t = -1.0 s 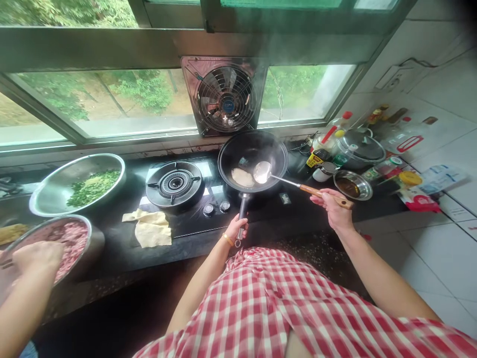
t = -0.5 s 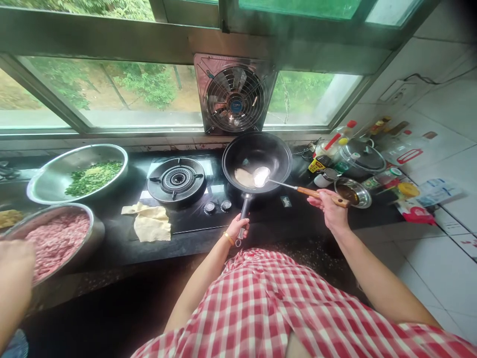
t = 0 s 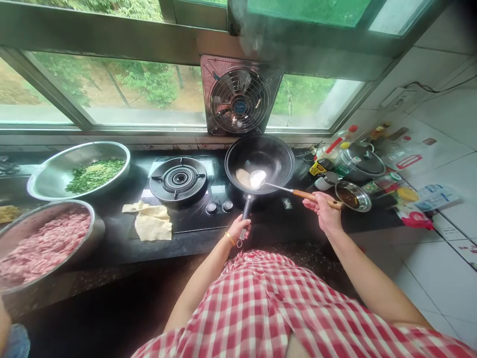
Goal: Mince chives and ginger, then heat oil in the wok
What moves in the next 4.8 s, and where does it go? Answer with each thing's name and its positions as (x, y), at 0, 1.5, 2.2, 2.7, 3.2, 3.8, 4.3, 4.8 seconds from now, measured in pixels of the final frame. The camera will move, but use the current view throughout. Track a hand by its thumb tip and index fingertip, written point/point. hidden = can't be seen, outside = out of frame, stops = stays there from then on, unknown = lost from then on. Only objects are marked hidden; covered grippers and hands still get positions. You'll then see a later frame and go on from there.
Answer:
black wok with long handle: (259, 166) (259, 165) (248, 171) (190, 178) (169, 176) (163, 177) stops
metal ladle with wooden handle: (291, 191) (272, 169) (279, 164) (230, 165) (153, 160) outside outside outside
left hand: (251, 221)/(251, 216) (253, 221)/(251, 217) (255, 235)/(251, 228) (202, 243)/(199, 237) (161, 235)/(164, 231) (22, 323)/(63, 300) outside outside
right hand: (316, 193)/(314, 193) (294, 171)/(292, 174) (308, 164)/(304, 166) (257, 162)/(255, 163) (181, 157)/(179, 159) outside outside outside

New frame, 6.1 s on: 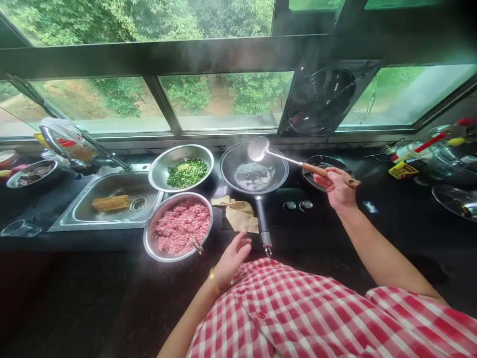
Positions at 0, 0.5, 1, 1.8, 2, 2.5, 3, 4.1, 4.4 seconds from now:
metal ladle with wooden handle: (300, 164) (296, 159) (283, 164) (290, 188) (288, 187) (277, 183) (269, 175) (126, 194) (118, 205)
left hand: (250, 243)/(248, 235) (266, 221)/(262, 218) (244, 224)/(250, 226) (230, 247)/(237, 248) (228, 250)/(234, 250) (221, 254)/(227, 255) (125, 305)/(133, 311) (149, 267)/(163, 260) (172, 243)/(188, 240)
right hand: (327, 171)/(329, 169) (312, 168)/(313, 163) (298, 175)/(294, 171) (312, 196)/(310, 190) (311, 194)/(309, 189) (300, 185)/(300, 183) (288, 171)/(287, 172) (138, 199)/(138, 197) (132, 210)/(130, 211)

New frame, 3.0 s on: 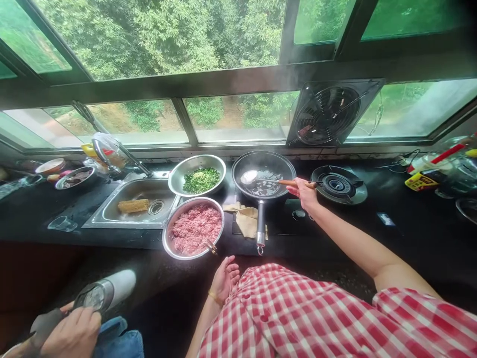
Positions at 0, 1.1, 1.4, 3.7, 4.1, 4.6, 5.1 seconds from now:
metal ladle with wooden handle: (277, 182) (154, 194) (146, 203) (298, 177) (289, 176) (305, 180) (303, 192)
left hand: (151, 287)/(156, 294) (169, 259)/(180, 256) (189, 240)/(203, 239) unknown
right hand: (295, 178)/(295, 179) (164, 199)/(163, 197) (157, 208)/(156, 209) (321, 179)/(321, 178) (308, 177)/(309, 176) (331, 183)/(332, 182) (329, 194)/(329, 192)

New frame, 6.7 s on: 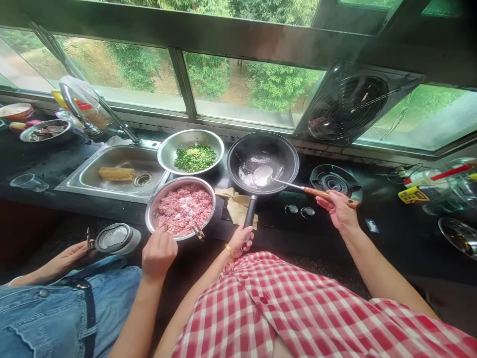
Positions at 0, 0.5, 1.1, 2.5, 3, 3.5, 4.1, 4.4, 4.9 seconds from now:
black wok with long handle: (263, 165) (263, 165) (262, 165) (262, 165) (262, 167) (261, 169) (253, 172) stops
metal ladle with wooden handle: (302, 188) (301, 188) (297, 188) (279, 180) (274, 173) (226, 147) (119, 162) (131, 171) (141, 173)
left hand: (176, 236)/(177, 244) (226, 236)/(222, 228) (253, 227)/(251, 227) (253, 228)/(250, 228) unknown
right hand: (329, 193)/(329, 192) (328, 193)/(328, 192) (323, 191)/(323, 190) (304, 183)/(302, 183) (298, 176)/(297, 178) (252, 141)/(252, 143) (145, 173)/(142, 171) (145, 179)/(144, 180) (151, 179)/(150, 178)

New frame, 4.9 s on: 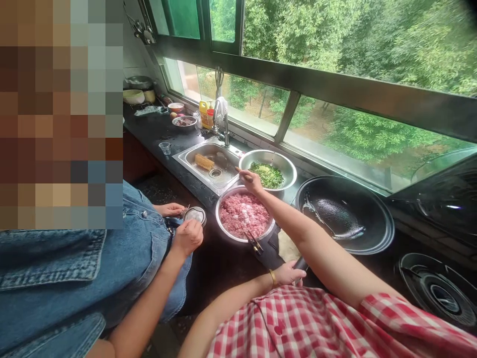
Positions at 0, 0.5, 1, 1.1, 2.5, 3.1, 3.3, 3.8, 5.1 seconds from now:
black wok with long handle: (342, 216) (345, 214) (348, 213) (348, 213) (348, 213) (352, 215) (352, 216) (340, 213) hidden
metal ladle with wooden handle: (236, 169) (313, 173) (382, 243) (383, 244) (362, 235) (323, 185) (277, 168) (239, 164) (378, 247)
right hand: (240, 176)/(239, 175) (349, 187)/(347, 188) (432, 270)/(432, 272) (432, 270)/(432, 271) (400, 254)/(400, 254) (356, 203)/(354, 202) (293, 180)/(293, 178) (242, 173)/(241, 173) (419, 272)/(418, 272)

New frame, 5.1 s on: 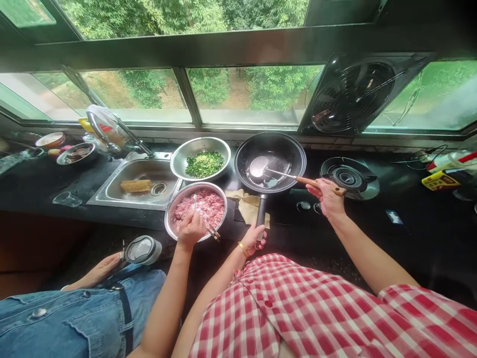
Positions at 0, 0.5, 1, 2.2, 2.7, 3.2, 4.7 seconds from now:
black wok with long handle: hidden hidden (269, 165) (269, 165) (269, 165) (269, 165) (285, 163)
metal ladle with wooden handle: (294, 178) (289, 177) (287, 173) (284, 176) (288, 182) (311, 178) (291, 183)
right hand: (318, 180)/(318, 180) (311, 178)/(312, 178) (308, 174)/(309, 174) (305, 176)/(305, 176) (311, 184)/(312, 184) (342, 181)/(342, 182) (308, 215)/(304, 206)

